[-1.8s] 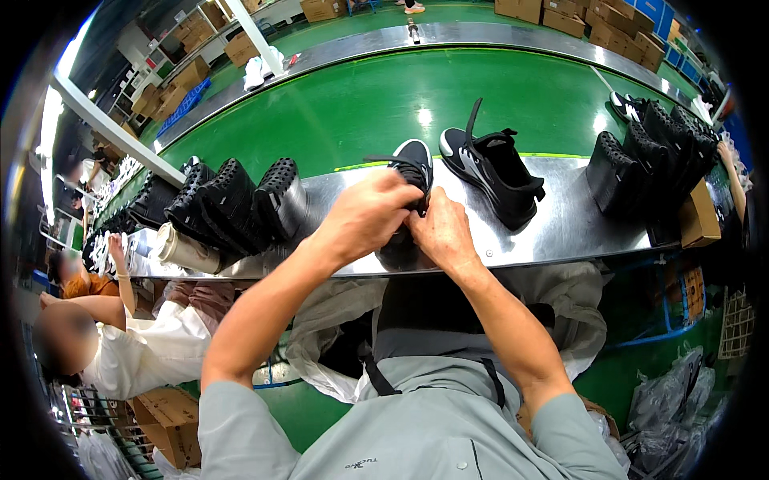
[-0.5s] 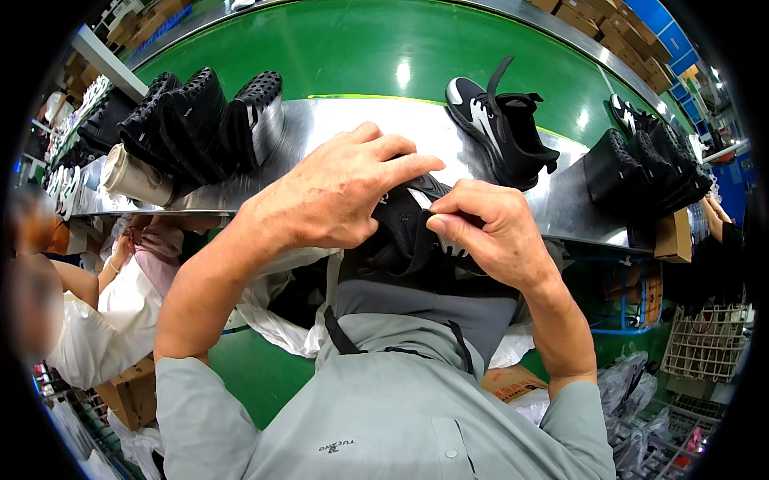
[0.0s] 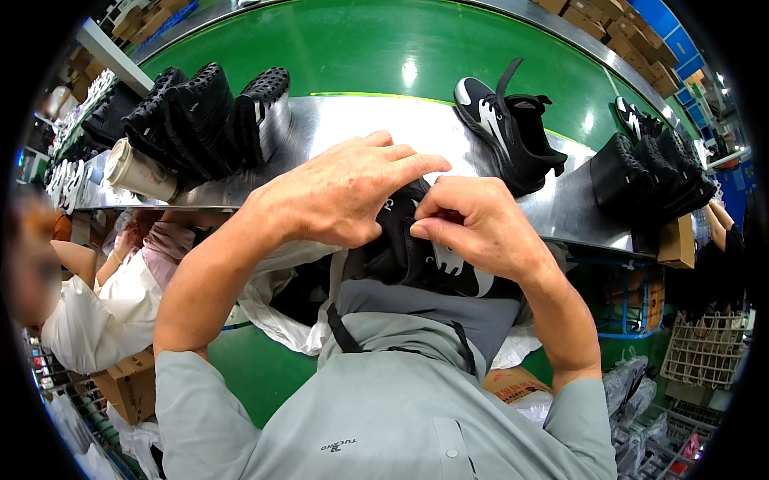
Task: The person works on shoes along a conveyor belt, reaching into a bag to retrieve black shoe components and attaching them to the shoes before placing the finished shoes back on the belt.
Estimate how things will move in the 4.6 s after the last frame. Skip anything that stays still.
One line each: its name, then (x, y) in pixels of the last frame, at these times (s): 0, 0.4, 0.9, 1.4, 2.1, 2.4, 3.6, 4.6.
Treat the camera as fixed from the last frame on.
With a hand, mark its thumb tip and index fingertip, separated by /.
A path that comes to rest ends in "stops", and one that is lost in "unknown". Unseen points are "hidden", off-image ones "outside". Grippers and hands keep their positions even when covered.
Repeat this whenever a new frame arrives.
black and white sneaker: (421, 240) (401, 167) (384, 154) (383, 151) (383, 142) stops
black and white sneaker: (507, 134) (507, 134) (507, 134) (507, 134) (516, 139) (498, 162) (477, 140) (483, 143)
left hand: (362, 219)/(437, 165) (359, 183)/(366, 141) (360, 167)/(352, 159) (354, 151)/(348, 135) (489, 195)/(474, 160) (484, 141)/(470, 136) (474, 140)/(442, 135) (453, 123)/(434, 139)
right hand: (421, 229)/(427, 222) (433, 161)/(441, 154) (396, 161)/(409, 154) (392, 170)/(406, 172) (531, 139)/(537, 149) (525, 149)/(543, 131) (451, 189)/(463, 182) (492, 137)/(491, 152)

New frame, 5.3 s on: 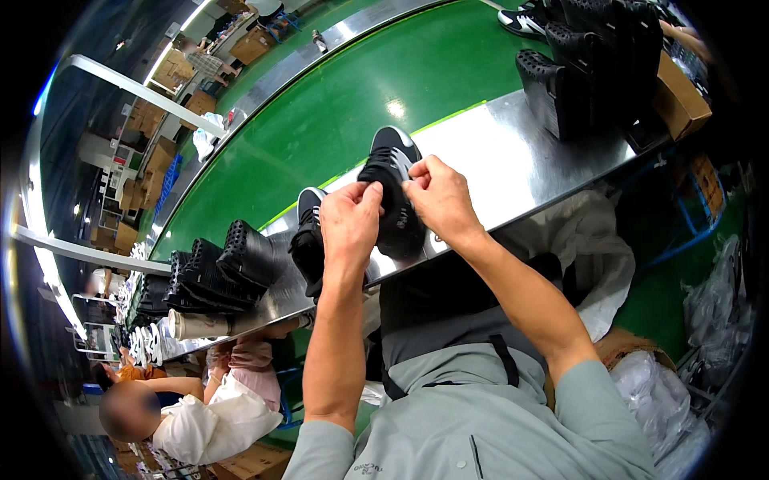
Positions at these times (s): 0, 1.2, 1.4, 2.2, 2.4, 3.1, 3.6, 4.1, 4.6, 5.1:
black and white sneaker: (309, 240) (309, 240) (309, 240) (288, 247) (292, 254) (274, 269) (259, 290) (239, 275) (249, 184) (243, 172)
black and white sneaker: (394, 192) (339, 230) (311, 234) (311, 234) (311, 234) (311, 234) (311, 234) (317, 236) (293, 164) (267, 154)
left hand: (374, 187)/(373, 200) (353, 279)/(334, 261) (349, 282)/(324, 265) (319, 238)/(304, 214) (323, 228)/(317, 211) (322, 228)/(315, 214) (325, 215)/(319, 202) (368, 284)/(349, 242) (339, 175)/(323, 168) (359, 171)/(342, 147)
right hand: (404, 183)/(413, 184) (386, 200)/(393, 185) (402, 199)/(407, 176) (350, 299)/(327, 279) (346, 288)/(329, 278) (342, 279)/(329, 275) (344, 278)/(326, 271) (380, 222)/(378, 193) (456, 184)/(462, 153) (449, 189)/(459, 159)

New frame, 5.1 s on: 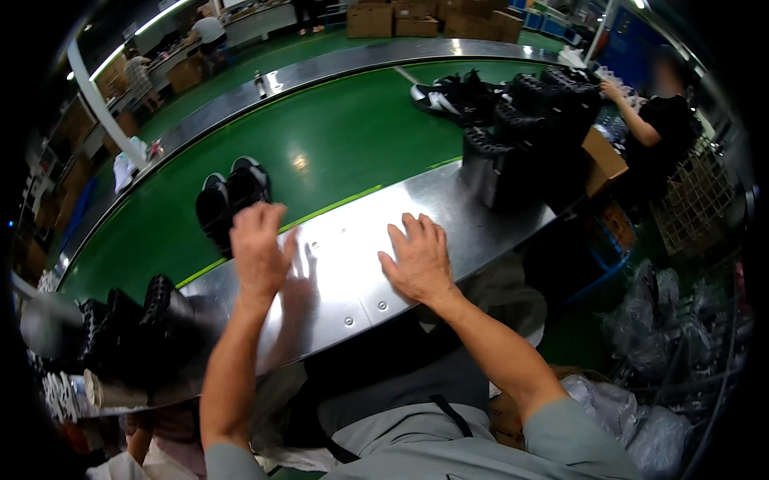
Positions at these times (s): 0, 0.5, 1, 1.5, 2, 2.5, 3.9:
black and white sneaker: (445, 102) (445, 102) (445, 102) (445, 102) (445, 102) (445, 102) (412, 106)
black and white sneaker: (475, 94) (475, 94) (475, 94) (475, 94) (475, 94) (475, 94) (438, 90)
left hand: (292, 233)/(278, 205) (328, 242)/(324, 237) (328, 242)/(325, 236) (330, 243)/(329, 239) (434, 440)/(399, 348) (460, 468)/(457, 376) (360, 225)/(359, 225)
right hand: (382, 256)/(392, 225) (380, 255)/(390, 227) (382, 255)/(392, 227) (377, 253)/(389, 225) (379, 258)/(390, 230) (379, 261)/(389, 233) (433, 100)/(449, 93)

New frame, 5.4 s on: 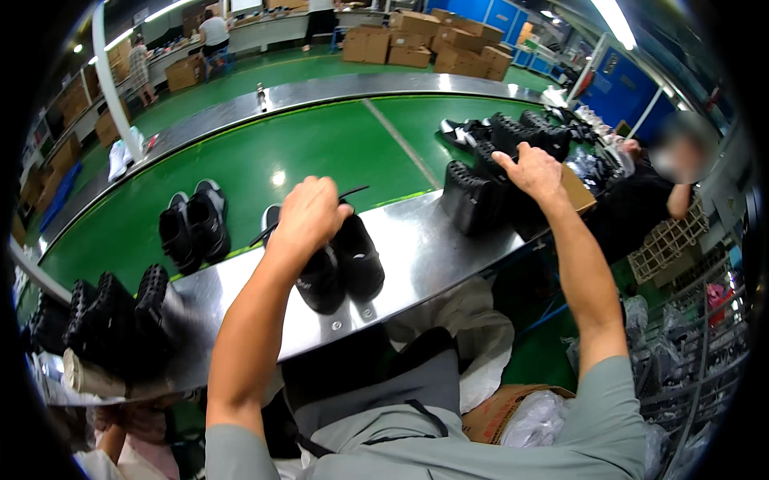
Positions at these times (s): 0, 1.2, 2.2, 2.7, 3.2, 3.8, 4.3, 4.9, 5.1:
black and white sneaker: (310, 266) (310, 273) (310, 273) (306, 246) (300, 250) (300, 250) (300, 250) (308, 259) (320, 265)
black and white sneaker: (357, 252) (371, 263) (360, 244) (354, 244) stops
black perforated plastic shoe insert: (505, 154) (354, 234) hidden hidden hidden hidden hidden hidden hidden
black perforated plastic shoe insert: (106, 302) (106, 302) (106, 302) (106, 302) (99, 309) (333, 353) (329, 315) (365, 255) (344, 263)
left hand: (342, 208)/(325, 199) (357, 209)/(358, 210) (339, 231)/(321, 215) (335, 264)/(316, 254) (92, 312)/(78, 319) (286, 321)/(259, 274) (289, 261)/(294, 268) (301, 238)/(302, 227) (309, 234)/(313, 227)
right hand: (496, 156)/(523, 156) (364, 250)/(382, 240) (362, 232)/(374, 227) (360, 234)/(368, 216) (340, 261)/(349, 248) (334, 326)/(311, 323) (353, 327)/(365, 286) (368, 257)/(400, 237) (331, 256)/(355, 238)

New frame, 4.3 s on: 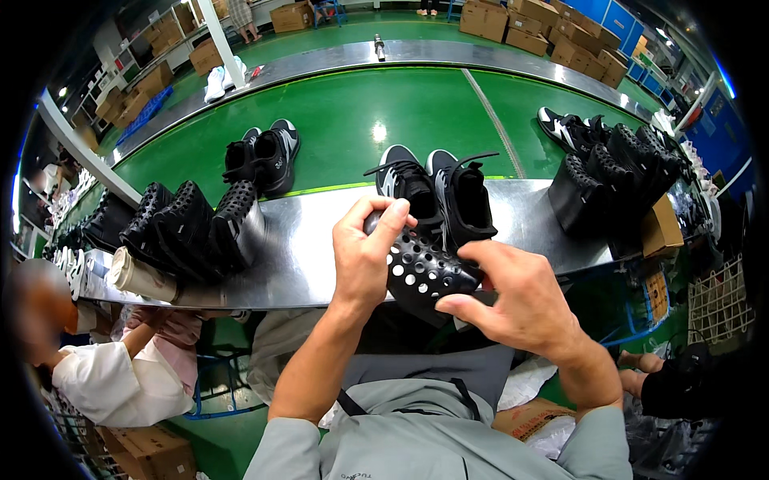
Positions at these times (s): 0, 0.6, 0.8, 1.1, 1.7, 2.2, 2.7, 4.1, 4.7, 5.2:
black and white sneaker: (408, 192) (413, 210) (424, 219) (424, 225) (409, 220) (402, 218) (390, 216) (372, 233) (403, 291) (402, 310)
black perforated plastic shoe insert: (423, 270) (470, 222) (445, 224) (425, 210) hidden hidden hidden hidden hidden hidden
left hand: (403, 204)/(404, 212) (411, 188)/(414, 177) (421, 185)/(425, 180) (413, 178)/(412, 172) (401, 211)/(406, 185) (387, 208)/(387, 194) (388, 223)/(379, 219) (356, 264)/(340, 236) (346, 303)/(384, 256) (347, 304)/(402, 250)
right hand: (454, 287)/(474, 250) (480, 223)/(512, 213) (439, 213)/(466, 202) (430, 211)/(439, 196) (420, 221)/(438, 213) (411, 224)/(431, 219) (384, 237)/(402, 234) (371, 264)/(382, 265) (437, 299)/(437, 295) (406, 297)/(407, 293)

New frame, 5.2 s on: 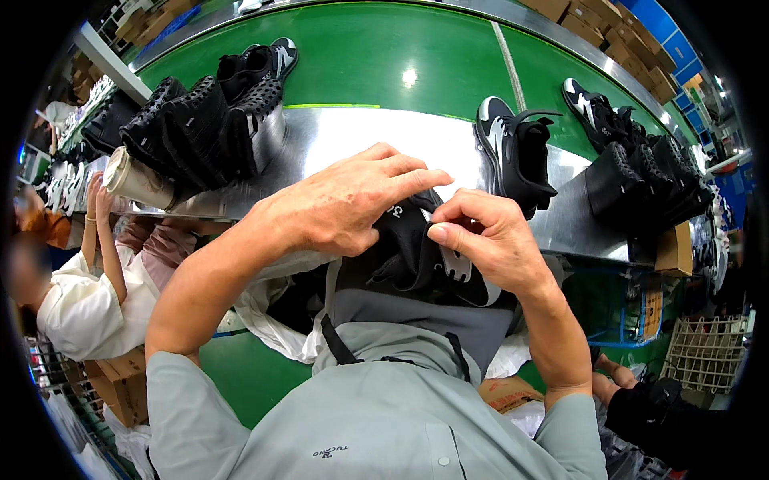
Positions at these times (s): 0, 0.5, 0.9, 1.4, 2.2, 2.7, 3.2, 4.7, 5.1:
black and white sneaker: (427, 246) (397, 195) (389, 174) (395, 160) (387, 134) stops
black and white sneaker: (514, 156) (514, 156) (514, 156) (514, 156) (485, 173) (501, 165) (494, 153) (484, 151) (486, 165)
left hand: (365, 227)/(441, 179) (356, 198)/(376, 138) (360, 173)/(363, 160) (368, 160)/(379, 144) (462, 143)/(452, 126) (484, 160)/(491, 158) (472, 154)/(446, 143) (468, 144)/(448, 146) (461, 172)/(445, 158)
right hand: (435, 232)/(437, 227) (425, 179)/(434, 171) (395, 171)/(401, 156) (413, 186)/(424, 163) (498, 160)/(501, 144) (479, 170)/(493, 178) (455, 167)/(468, 173) (471, 160)/(464, 174) (493, 161)/(507, 149)

